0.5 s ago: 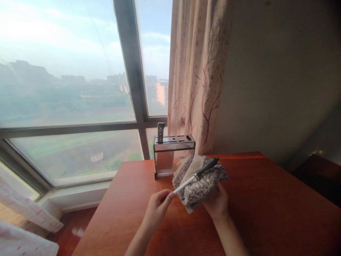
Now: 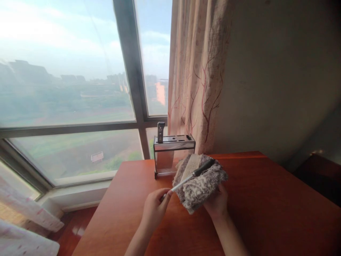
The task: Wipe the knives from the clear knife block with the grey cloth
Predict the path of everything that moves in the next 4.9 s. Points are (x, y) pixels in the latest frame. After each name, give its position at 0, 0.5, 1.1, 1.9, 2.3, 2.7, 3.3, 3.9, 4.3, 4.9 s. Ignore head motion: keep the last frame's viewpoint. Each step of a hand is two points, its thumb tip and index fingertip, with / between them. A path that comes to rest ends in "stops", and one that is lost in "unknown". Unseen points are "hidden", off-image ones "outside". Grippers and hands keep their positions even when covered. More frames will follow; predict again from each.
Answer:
black-handled honing steel: (184, 182) (180, 195) (179, 200) (175, 194) (177, 195) (186, 206) (180, 190) (187, 202) (185, 192) (181, 190)
fluffy grey cloth: (199, 183) (200, 180) (200, 181) (198, 183) (201, 182) (205, 183) (203, 183) (208, 182) (210, 178) (207, 182)
left hand: (172, 192)/(172, 198) (178, 198)/(178, 208) (180, 197)/(181, 211) (175, 196)/(178, 195) (177, 195)/(177, 209) (184, 203)/(186, 219) (175, 196)/(176, 194) (184, 201)/(186, 215) (178, 198)/(176, 208) (173, 196)/(174, 193)
right hand: (216, 178)/(209, 174) (208, 178)/(203, 173) (204, 180)/(204, 172) (196, 180)/(199, 175) (199, 181)/(203, 173) (213, 182)/(210, 172) (205, 175)/(209, 170) (216, 179)/(213, 174) (217, 174)/(215, 168) (213, 173)/(214, 169)

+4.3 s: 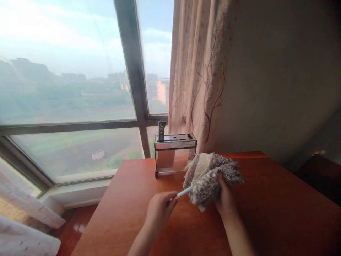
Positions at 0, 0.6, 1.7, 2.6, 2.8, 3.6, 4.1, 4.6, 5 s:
black-handled honing steel: (185, 191) (182, 190) (184, 193) hidden hidden hidden (182, 192) (183, 196) (189, 200)
fluffy grey cloth: (212, 178) (208, 181) (211, 180) (196, 184) (196, 186) (202, 185) (202, 184) (206, 183) (200, 185)
left hand: (179, 197)/(177, 208) (174, 195)/(174, 192) (178, 198)/(177, 202) (186, 205)/(183, 216) (182, 207)/(184, 212) (187, 202)/(186, 221) (180, 198)/(181, 202) (180, 201)/(181, 202) (186, 201)/(188, 219)
right hand: (219, 173)/(216, 168) (214, 173)/(215, 168) (216, 173)/(216, 169) (205, 183)/(200, 176) (203, 178)/(202, 172) (210, 180)/(206, 174) (208, 176)/(210, 170) (217, 175)/(211, 170) unknown

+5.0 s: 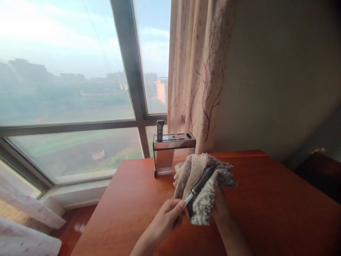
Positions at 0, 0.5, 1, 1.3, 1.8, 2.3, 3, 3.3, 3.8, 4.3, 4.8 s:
black-handled honing steel: (188, 200) (173, 206) (180, 187) (185, 191) (184, 190) (186, 197) (169, 199) (174, 201) (189, 201) (192, 199) (185, 188)
fluffy grey cloth: (199, 184) (191, 187) (192, 192) (187, 193) (191, 196) (207, 181) (187, 189) (193, 188) (205, 183) (209, 180) (205, 182)
left hand: (185, 200)/(187, 219) (182, 204)/(187, 204) (174, 200)/(180, 199) (186, 205)/(186, 215) (188, 203)/(185, 215) (185, 202)/(183, 213) (172, 206)/(177, 208) (177, 208)/(183, 210) (190, 204)/(193, 211) (188, 204)/(191, 215) (177, 195)/(176, 195)

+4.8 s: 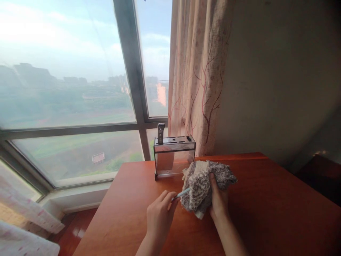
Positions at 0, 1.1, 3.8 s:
black-handled honing steel: (185, 191) (184, 193) (200, 182)
fluffy grey cloth: (205, 185) (208, 183) (195, 208)
left hand: (178, 198)/(177, 198) (178, 197)/(178, 204) (179, 179)/(183, 177)
right hand: (211, 176)/(213, 172) (212, 177)/(213, 171) (197, 185)/(192, 182)

